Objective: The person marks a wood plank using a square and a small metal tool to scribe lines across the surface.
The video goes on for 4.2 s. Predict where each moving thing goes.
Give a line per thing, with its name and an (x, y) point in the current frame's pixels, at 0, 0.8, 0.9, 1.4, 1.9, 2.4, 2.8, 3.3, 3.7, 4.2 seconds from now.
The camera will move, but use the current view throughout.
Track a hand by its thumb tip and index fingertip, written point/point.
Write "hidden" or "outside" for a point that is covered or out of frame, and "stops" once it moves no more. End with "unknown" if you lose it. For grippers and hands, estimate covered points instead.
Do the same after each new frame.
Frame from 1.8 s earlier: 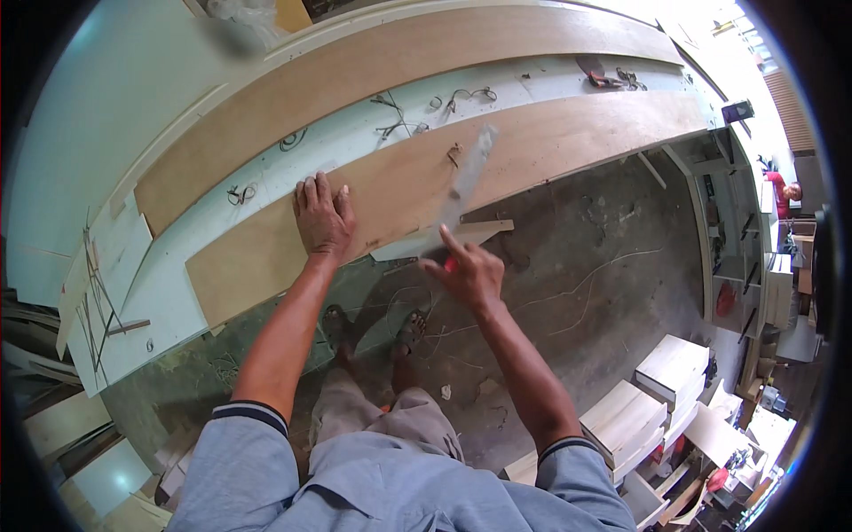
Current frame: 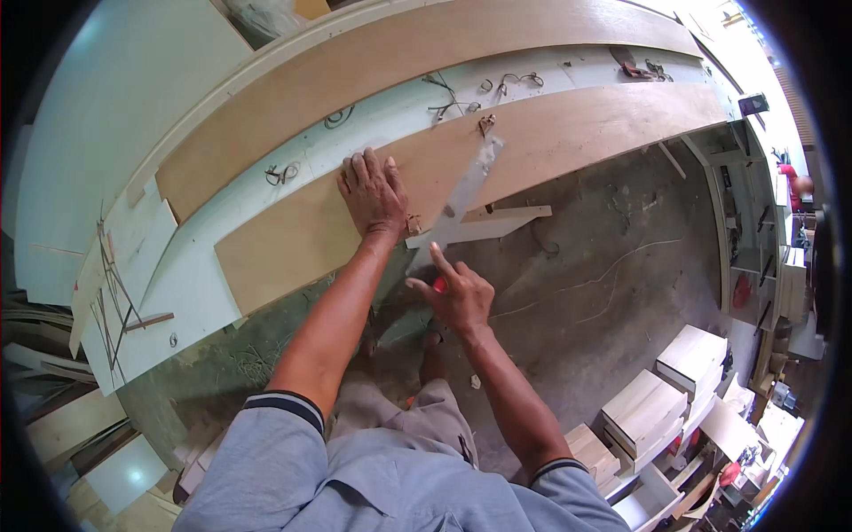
steel try square with red handle: (455, 213) (414, 198) (417, 206) (398, 231) (372, 237) (356, 251) (328, 245) (325, 249) (318, 267) (292, 271)
left hand: (391, 157)/(368, 145) (375, 155)/(363, 144) (346, 163)/(335, 150) (266, 216)/(256, 224) (271, 213)/(260, 223) (271, 212)/(261, 221) (272, 210)/(259, 221) (271, 217)/(255, 221) (263, 225)/(246, 228) (263, 225)/(248, 228)
right hand: (411, 273)/(431, 233) (378, 274)/(393, 235) (384, 279)/(400, 239) (370, 292)/(383, 252) (345, 304)/(361, 265) (325, 309)/(340, 272) (308, 314)/(316, 278) (297, 316)/(308, 280) (288, 324)/(299, 291) (272, 332)/(279, 301)

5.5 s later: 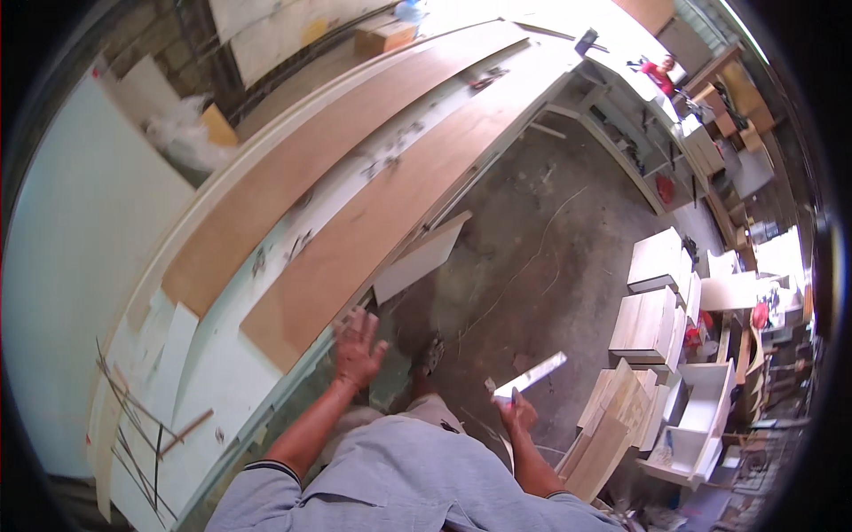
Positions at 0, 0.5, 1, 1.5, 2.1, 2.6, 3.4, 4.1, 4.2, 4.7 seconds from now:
steel try square with red handle: (523, 382) (527, 354) (564, 326) (596, 276) (619, 230) (599, 144) (555, 52) stops
long plywood plank: (393, 206) (393, 206) (393, 206) (393, 206) (393, 206) (437, 152) (456, 162) (502, 109) (500, 110) (514, 109)
left hand: (382, 342)/(366, 313) (411, 242)/(389, 223) (393, 188)/(381, 173) (390, 185)/(365, 180) (523, 157)/(508, 146) (484, 123)/(484, 141) (505, 136)/(504, 154) (526, 98)/(520, 113) (526, 96)/(520, 111) (525, 104)/(520, 114)
right hand: (490, 396)/(513, 383) (513, 363)/(516, 356) (545, 328)/(544, 329) (568, 287)/(568, 299) (594, 221)/(595, 232) (587, 150)/(592, 153) (551, 64)/(550, 58) (546, 73)/(538, 65) (542, 75)/(534, 68) (556, 60)/(550, 68)

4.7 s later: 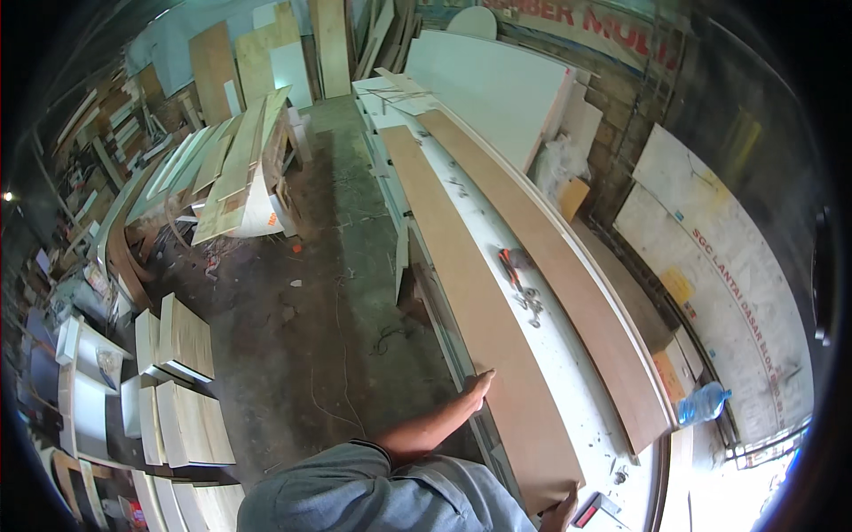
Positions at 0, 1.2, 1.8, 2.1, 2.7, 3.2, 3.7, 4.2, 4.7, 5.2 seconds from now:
long plywood plank: (469, 286) (316, 204) (285, 168) (257, 155) (241, 146) (266, 122) stops
long plywood plank: (549, 253) (549, 253) (549, 253) (549, 253) (549, 253) (549, 253) (549, 253) (538, 266) (546, 294) (544, 309)
left hand: (495, 367)/(489, 375) (347, 267)/(351, 274) (287, 189)/(290, 197) (267, 197)/(270, 204) (235, 190)/(234, 198) (313, 177)/(311, 186) (451, 197)/(451, 213) (491, 193)/(487, 208) (494, 198)/(493, 208) (479, 201)/(475, 209)
right hand: (576, 480)/(565, 475) (439, 320)/(432, 327) (360, 233)/(358, 236) (294, 204)/(295, 206) (293, 246)/(305, 253) (349, 297)/(353, 303) (400, 383)/(394, 393) (355, 372)/(352, 380) (428, 375)/(422, 375) (540, 386)/(532, 388)

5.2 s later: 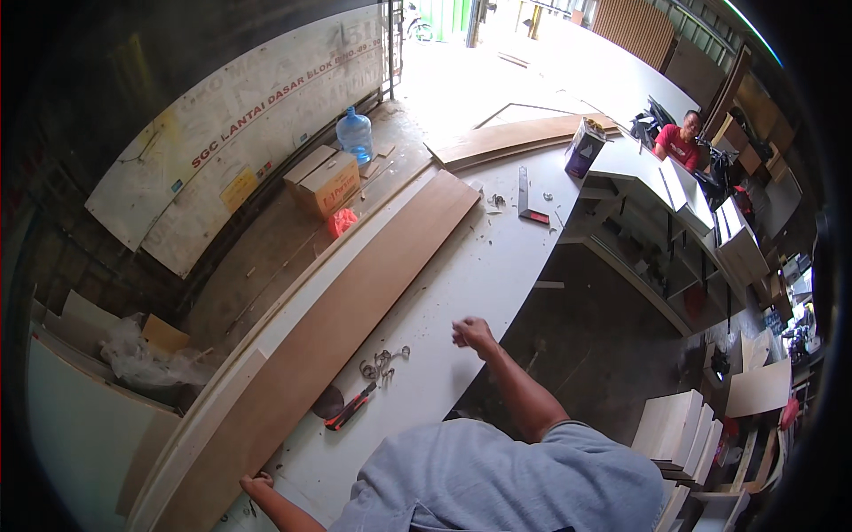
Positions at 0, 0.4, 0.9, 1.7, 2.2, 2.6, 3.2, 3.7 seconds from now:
long plywood plank: (317, 346) (347, 310) (359, 291) (319, 344) (326, 416) (310, 473) (365, 501) (460, 406)
left hand: (239, 467)/(250, 468) (243, 473)/(257, 479) (261, 464)/(272, 472) (259, 465)/(267, 458) (257, 496)/(264, 490) (241, 523)/(243, 514) outside (342, 523)/(343, 510)
right hand: (453, 319)/(454, 326) (457, 224)/(462, 227) (454, 196)/(467, 188) (468, 172)/(479, 178) (508, 206)/(515, 208) (544, 244)/(547, 242) (561, 236)/(560, 234) (558, 239)/(560, 240)

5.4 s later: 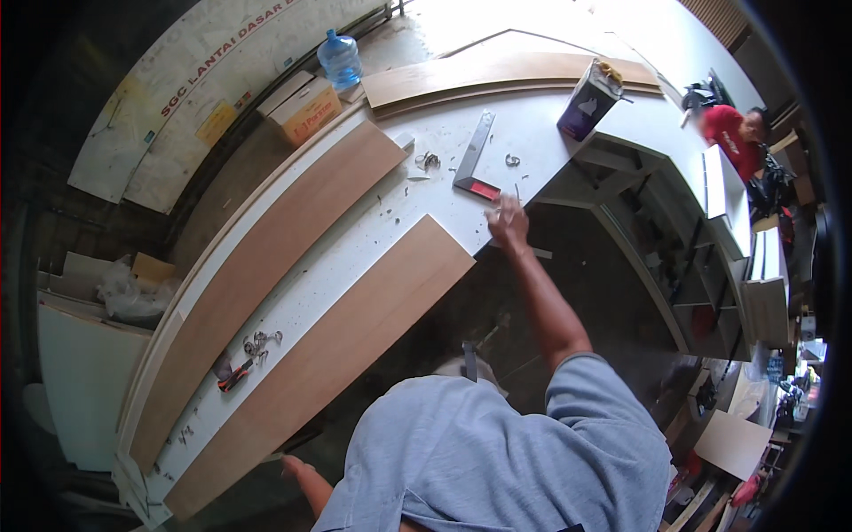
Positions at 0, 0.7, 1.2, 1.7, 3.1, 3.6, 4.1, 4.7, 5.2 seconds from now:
steel try square with red handle: (470, 162) (477, 157) (470, 300) (427, 317) (422, 294) (437, 277) (443, 275) (490, 324) (575, 363)
left hand: (274, 449)/(282, 454) (231, 382)/(239, 388) (291, 244)/(290, 254) (434, 214)/(409, 216) (431, 217)/(411, 214) (431, 218)/(412, 214) (429, 219)/(411, 215) (432, 219)/(408, 211) (531, 336)/(537, 313)
right hand: (481, 214)/(491, 204) (490, 185)/(490, 175) (504, 318)/(491, 319) (447, 323)/(441, 332) (442, 301)/(437, 307) (465, 287)/(460, 295) (470, 274)/(466, 284) (532, 320)/(527, 330) (599, 376)/(591, 380)

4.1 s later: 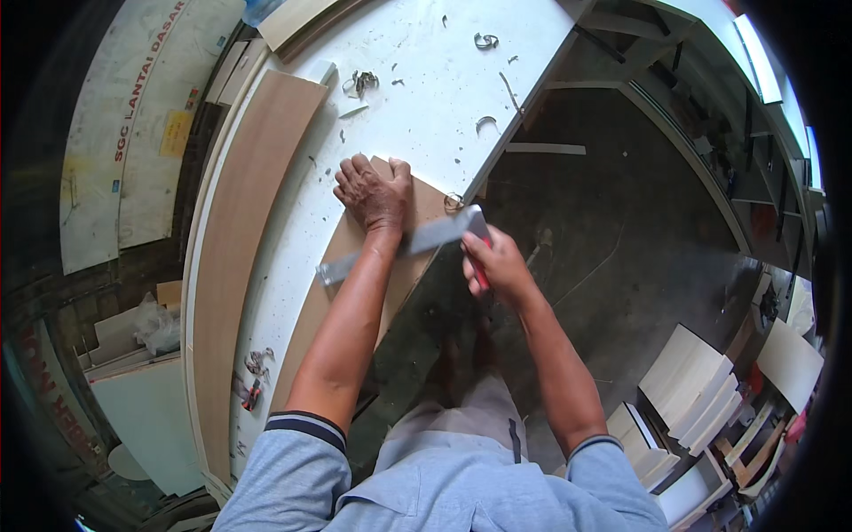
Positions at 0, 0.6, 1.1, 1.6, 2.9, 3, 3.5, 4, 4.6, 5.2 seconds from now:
steel try square with red handle: (423, 238) (507, 293) (633, 324) (482, 255) (412, 268) (389, 267) (388, 304) (369, 304) (360, 327) (349, 351)
left hand: (392, 158)/(365, 162) (396, 157)/(361, 158) (569, 302)/(575, 268) (326, 282)/(309, 284) (325, 280)/(303, 285) (325, 280)/(303, 285) (316, 285)/(303, 284) (304, 298)/(300, 284) (293, 345)/(283, 343) (292, 346)/(284, 343)
right hand: (464, 227)/(463, 240) (569, 275)/(565, 288) (665, 342)/(655, 345) (491, 322)/(493, 267) (429, 325)/(403, 292) (424, 326)/(398, 295) (411, 356)/(383, 326) (396, 357)/(371, 331) (389, 374)/(364, 349) (375, 394)/(351, 374)

